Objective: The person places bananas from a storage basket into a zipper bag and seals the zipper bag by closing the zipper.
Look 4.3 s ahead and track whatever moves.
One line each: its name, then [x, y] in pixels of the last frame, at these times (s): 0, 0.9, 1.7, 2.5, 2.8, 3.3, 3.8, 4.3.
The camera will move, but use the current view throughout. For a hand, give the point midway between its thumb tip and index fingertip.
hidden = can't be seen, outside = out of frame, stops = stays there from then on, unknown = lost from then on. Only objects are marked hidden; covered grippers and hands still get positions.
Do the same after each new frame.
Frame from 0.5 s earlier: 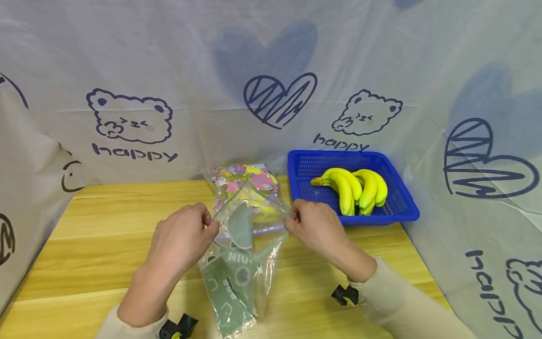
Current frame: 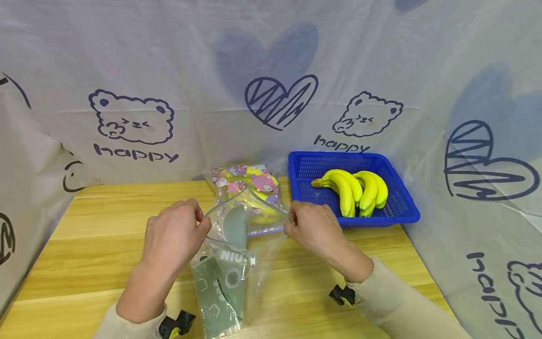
left hand: [206, 220] [213, 223] [216, 228] [215, 225] [215, 224] [220, 223] stops
right hand: [289, 220] [288, 214] [287, 214] [287, 213] [283, 214] [297, 194] [337, 170] [338, 180]

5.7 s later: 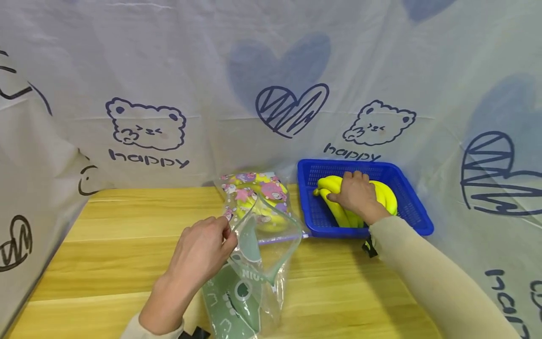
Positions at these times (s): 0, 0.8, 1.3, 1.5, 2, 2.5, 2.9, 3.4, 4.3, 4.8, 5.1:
clear zipper bag with green cartoon print: [249, 270] [248, 269] [247, 270] [246, 271] [246, 273] [250, 290] [254, 297] [208, 252] [208, 246] [217, 240] [219, 240]
bunch of yellow bananas: [340, 200] [338, 199] [340, 190] [342, 192] [332, 211] [307, 258] [300, 254] [294, 263] [274, 251] [273, 242] [273, 241]
left hand: [228, 235] [226, 235] [227, 233] [227, 233] [231, 231] [244, 232] [260, 237] [260, 230] [257, 230] [256, 242] [253, 245]
right hand: [333, 187] [331, 184] [336, 176] [338, 176] [324, 184] [286, 220] [282, 217] [277, 228] [274, 225] [278, 213] [279, 210]

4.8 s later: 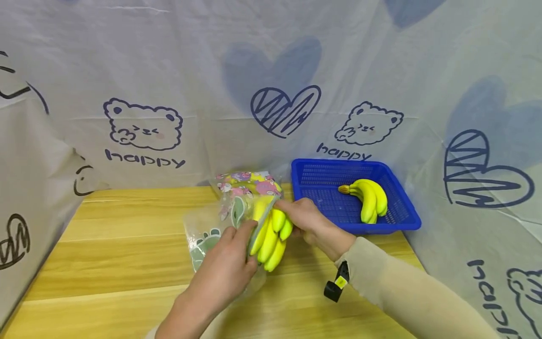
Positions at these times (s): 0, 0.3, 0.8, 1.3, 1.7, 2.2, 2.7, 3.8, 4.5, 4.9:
clear zipper bag with green cartoon print: [214, 235] [216, 235] [218, 228] [219, 223] [219, 222] [233, 240] [243, 268] [233, 271] [230, 260] [236, 258]
bunch of yellow bananas: [269, 233] [269, 231] [266, 229] [267, 229] [264, 228] [263, 234] [259, 236] [251, 274] [238, 256] [232, 254]
left hand: [252, 237] [250, 240] [246, 231] [242, 229] [244, 232] [246, 234] [246, 222] [256, 230] [222, 219] [209, 206]
right hand: [273, 209] [274, 206] [277, 207] [277, 212] [275, 207] [273, 209] [257, 218] [248, 233] [271, 236] [276, 222]

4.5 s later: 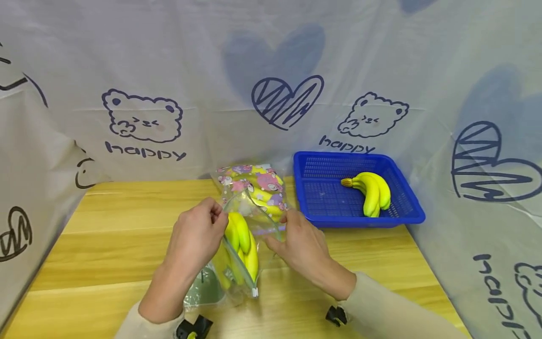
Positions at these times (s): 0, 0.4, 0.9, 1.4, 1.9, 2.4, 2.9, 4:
clear zipper bag with green cartoon print: [230, 254] [235, 252] [246, 253] [244, 249] [254, 252] [263, 251] stops
bunch of yellow bananas: [238, 250] [232, 248] [231, 246] [232, 251] [241, 238] [250, 230] [254, 226] [253, 223]
bunch of yellow bananas: [374, 190] [374, 190] [374, 190] [374, 190] [374, 190] [374, 190] [374, 190] [356, 185]
left hand: [222, 213] [208, 200] [219, 215] [205, 186] [212, 208] [222, 214] stops
right hand: [272, 230] [276, 216] [285, 205] [298, 200] [300, 192] [303, 188] [338, 176] [355, 181]

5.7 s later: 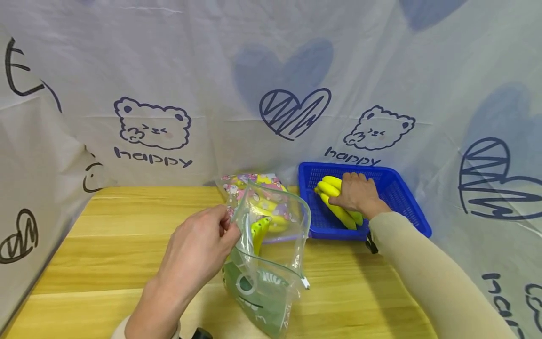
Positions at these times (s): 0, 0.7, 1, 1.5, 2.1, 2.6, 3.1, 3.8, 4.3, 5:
clear zipper bag with green cartoon print: [267, 264] [267, 264] [269, 265] [269, 270] [262, 277] [263, 280] [251, 269] [257, 265] [255, 261] [248, 258]
bunch of yellow bananas: [257, 236] [258, 237] [260, 238] [261, 239] hidden hidden hidden [279, 291] [272, 290] [245, 293]
bunch of yellow bananas: [340, 200] [346, 182] [364, 180] [345, 179] [287, 224] [272, 235] [256, 246] [268, 255] [267, 253] [263, 252]
left hand: [229, 228] [231, 226] [238, 228] [243, 226] [232, 216] [239, 221] [216, 215] [229, 205] [233, 203] [234, 208]
right hand: [333, 188] [346, 178] [351, 168] [328, 169] [291, 231] [266, 239] [277, 223] [284, 225] [267, 202] [269, 181]

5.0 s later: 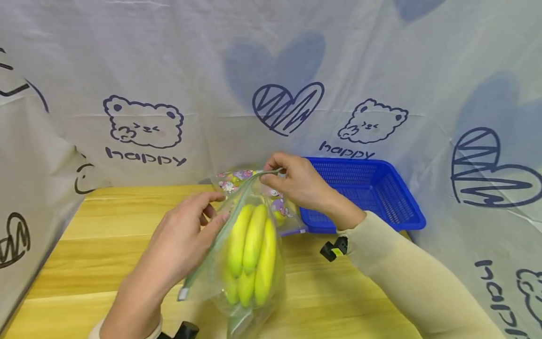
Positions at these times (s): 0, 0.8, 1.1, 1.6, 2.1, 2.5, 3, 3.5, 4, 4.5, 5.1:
clear zipper bag with green cartoon print: [243, 254] [251, 238] [260, 242] [266, 246] [270, 248] [270, 247] [266, 252] [267, 262] [268, 265] [247, 263] [248, 265]
bunch of yellow bananas: [241, 289] [271, 267] [279, 271] [281, 282] [284, 289] [288, 285] [289, 271] [284, 272] [288, 275] [256, 302] [252, 304]
bunch of yellow bananas: [252, 245] [261, 236] [270, 240] [274, 246] [279, 246] [278, 242] [265, 237] [256, 243] [255, 249] [253, 262] [254, 263]
left hand: [228, 205] [188, 212] [197, 206] [201, 203] [199, 203] [200, 204] [207, 205] [215, 206] [216, 208] [210, 201] [216, 199]
right hand: [263, 177] [314, 187] [318, 190] [318, 205] [317, 198] [308, 197] [283, 203] [232, 205] [229, 208] [247, 201] [239, 202]

